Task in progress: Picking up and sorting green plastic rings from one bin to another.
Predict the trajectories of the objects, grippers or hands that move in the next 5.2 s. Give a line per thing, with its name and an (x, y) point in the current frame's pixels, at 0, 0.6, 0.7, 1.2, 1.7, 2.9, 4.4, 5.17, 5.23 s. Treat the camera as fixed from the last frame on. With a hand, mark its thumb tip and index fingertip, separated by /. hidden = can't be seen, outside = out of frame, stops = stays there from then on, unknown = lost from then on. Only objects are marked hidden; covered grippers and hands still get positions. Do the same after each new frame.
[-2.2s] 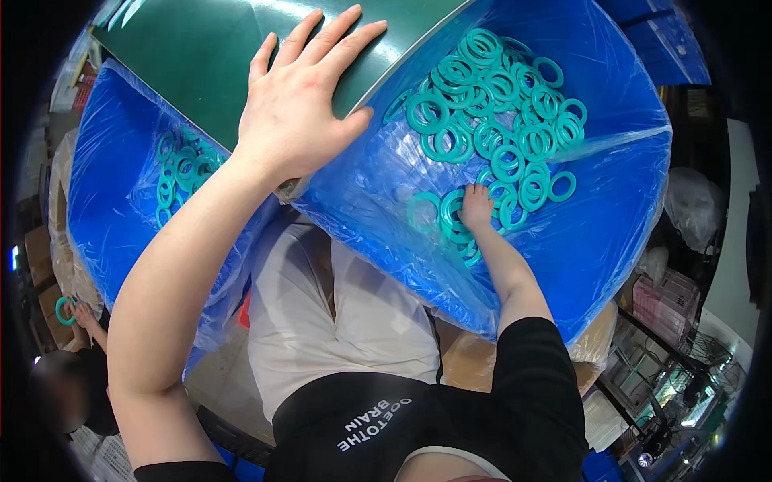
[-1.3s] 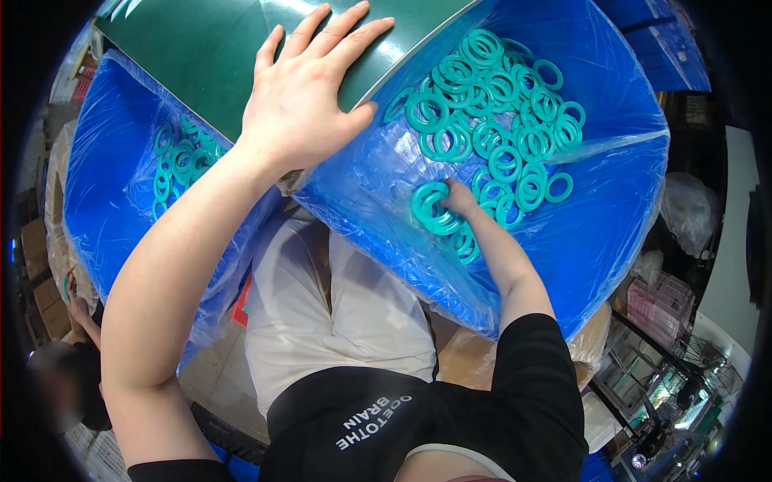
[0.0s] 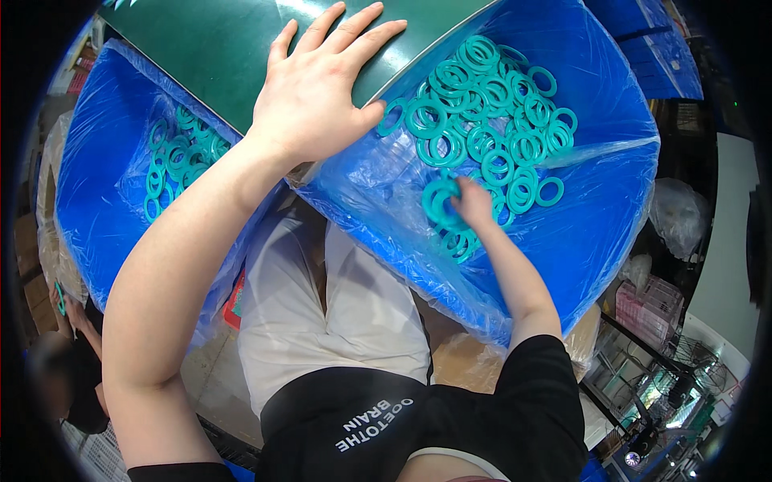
bunch of green plastic rings: (444, 204) (432, 204) (432, 204) (444, 160) (428, 170) (416, 168) (414, 160) (457, 249) (457, 249)
right hand: (455, 200)/(457, 182) (443, 199)/(451, 186) (441, 197)/(450, 183) (453, 154)/(465, 143) (440, 160)/(441, 143) (429, 157)/(423, 144) (424, 148)/(426, 133) (470, 240)/(468, 224) (469, 239)/(468, 224)

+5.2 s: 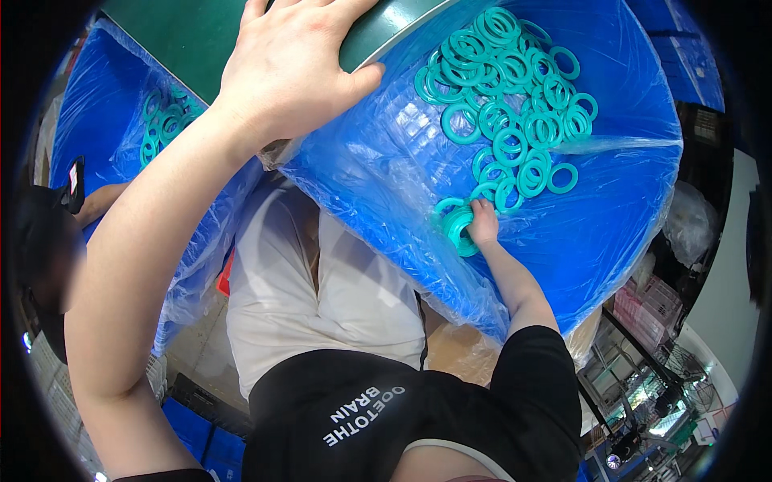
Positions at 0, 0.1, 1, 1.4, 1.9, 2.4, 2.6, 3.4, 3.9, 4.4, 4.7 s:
bunch of green plastic rings: (460, 229) (459, 228) (486, 236) (463, 221) (500, 172) (353, 348) (338, 359) (297, 367) (299, 348) (304, 358) (308, 359)
right hand: (474, 220)/(473, 204) (473, 219)/(473, 203) (493, 226)/(493, 212) (473, 218)/(484, 201) (513, 175)/(520, 155) (369, 330)/(369, 309) (352, 342)/(344, 314) (319, 381)/(314, 333) (319, 374)/(337, 310) (320, 401)/(328, 326) (317, 417)/(319, 332)

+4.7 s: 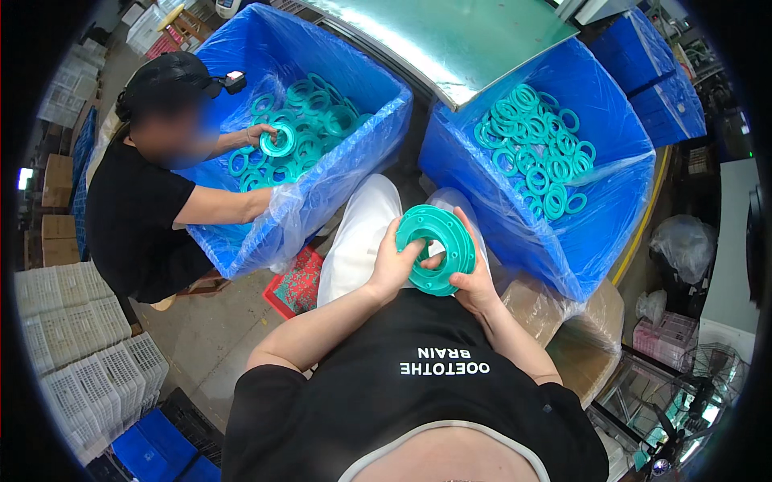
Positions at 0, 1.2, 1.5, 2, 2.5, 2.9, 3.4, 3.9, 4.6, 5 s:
bunch of green plastic rings: (434, 248) (447, 254) (446, 254) (437, 261) (456, 248) (453, 262) (455, 272) (464, 275) (476, 285) (474, 297)
left hand: (422, 240)/(417, 219) (404, 240)/(399, 239) (394, 224)/(409, 228) (416, 251)/(421, 251) (394, 230)/(406, 229) (411, 270)/(424, 272) (415, 286)/(427, 266) (410, 276)/(415, 271) (430, 297)/(432, 274) (438, 291)/(439, 277)
right hand: (450, 278)/(453, 216) (463, 261)/(490, 219) (470, 257)/(483, 214) (461, 265)/(474, 218) (483, 257)/(489, 211) (481, 282)/(497, 215) (483, 311)/(512, 223) (489, 326)/(520, 230) (500, 321)/(512, 231) (491, 334)/(496, 256)

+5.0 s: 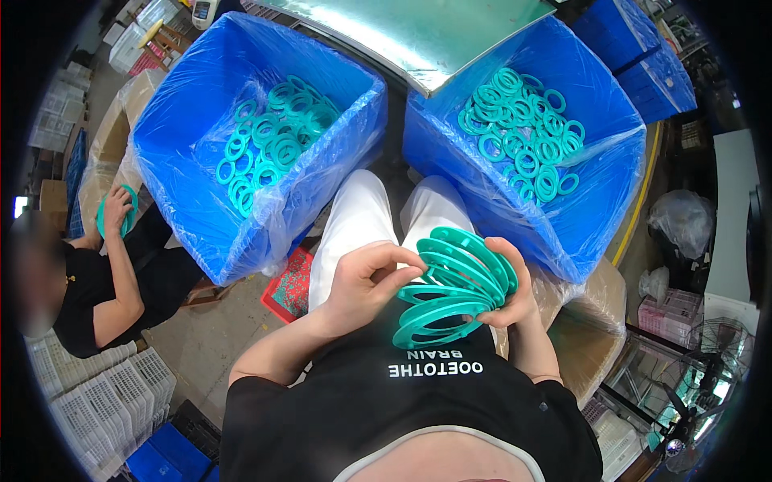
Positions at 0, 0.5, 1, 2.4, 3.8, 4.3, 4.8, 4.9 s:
bunch of green plastic rings: (458, 286) (451, 286) (442, 278) (423, 271) (427, 260) (435, 259) (421, 267) (421, 274)
left hand: (419, 281)/(420, 266) (417, 276)/(422, 272) (414, 276)/(413, 261) (403, 277)/(406, 273) (405, 269)/(403, 246) (405, 269)/(412, 261) (394, 261)/(400, 247) (404, 271)/(410, 253)
right hand: (481, 323)/(480, 242) (481, 302)/(469, 225) (473, 284)/(464, 213) (454, 291)/(464, 217) (455, 282)/(478, 208) (468, 268)/(461, 208) (456, 281)/(455, 209) (453, 295)/(456, 214)

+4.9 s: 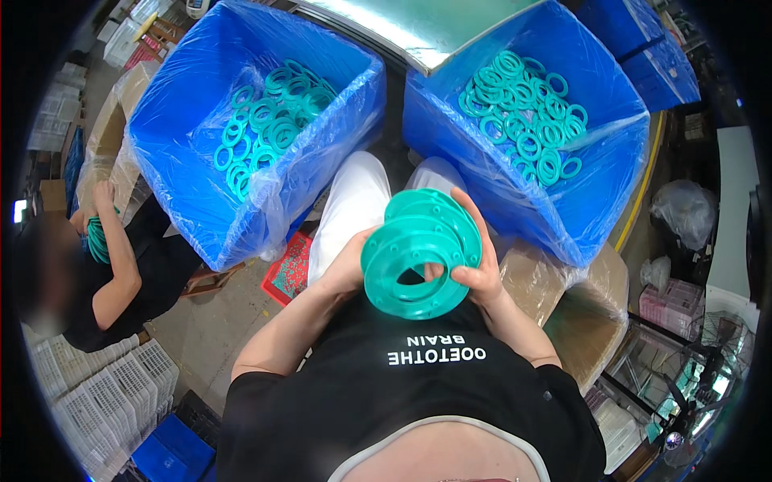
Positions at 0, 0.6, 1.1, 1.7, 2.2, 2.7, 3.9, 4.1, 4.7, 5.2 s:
bunch of green plastic rings: (421, 253) (426, 269) (426, 249) (421, 243) (419, 238) (410, 240) (423, 253) (414, 255) (419, 258) (421, 242)
left hand: (404, 251)/(410, 233) (402, 259)/(416, 244) (400, 256)/(411, 233) (325, 272)/(339, 265) (276, 290)/(279, 287) (282, 273)/(283, 267) (390, 299)/(395, 291) (386, 296)/(381, 273) (398, 276)/(387, 253) (392, 279)/(373, 269)
right hand: (455, 274)/(457, 192) (459, 293)/(457, 226) (460, 261)/(445, 192) (447, 243)/(421, 189) (439, 237)/(417, 187) (430, 241)/(413, 182) (444, 301)/(465, 209) (441, 300)/(461, 213) (448, 292)/(463, 203) (468, 254)/(441, 197)

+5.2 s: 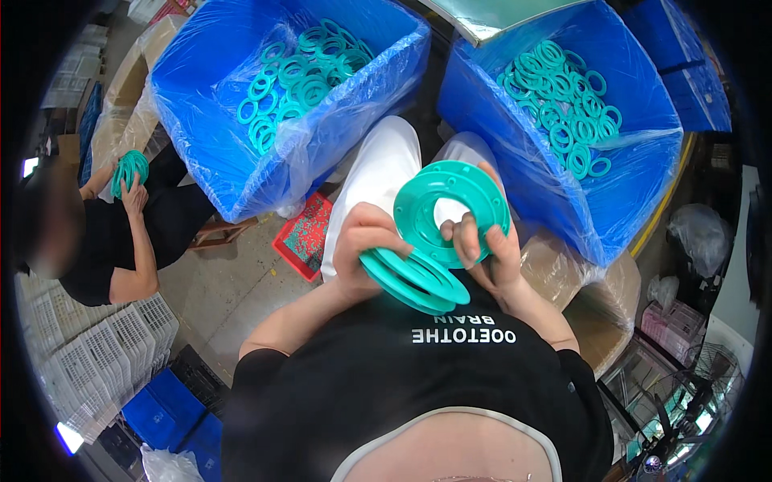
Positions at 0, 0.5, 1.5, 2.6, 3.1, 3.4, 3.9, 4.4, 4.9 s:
bunch of green plastic rings: (451, 214) (464, 202) (482, 199) (532, 206) (478, 183) (463, 187) (452, 177) (451, 197) (474, 197)
bunch of green plastic rings: (414, 280) (355, 230) (303, 195) (584, 326) hidden hidden hidden hidden hidden
left hand: (414, 250)/(396, 237) (399, 194)/(413, 194) (326, 155)/(346, 139) (478, 214)/(482, 210) (449, 196)/(460, 195) (435, 192)/(437, 194) (393, 172)/(409, 166) (419, 180)/(432, 194) (422, 190)/(433, 194)
right hand: (501, 234)/(476, 169) (527, 195)/(492, 156) (542, 203)/(513, 164) (559, 230)/(564, 186) (500, 206)/(518, 163) (478, 196)/(502, 152) (488, 173)/(476, 139) (494, 183)/(472, 155) (509, 209)/(508, 153)

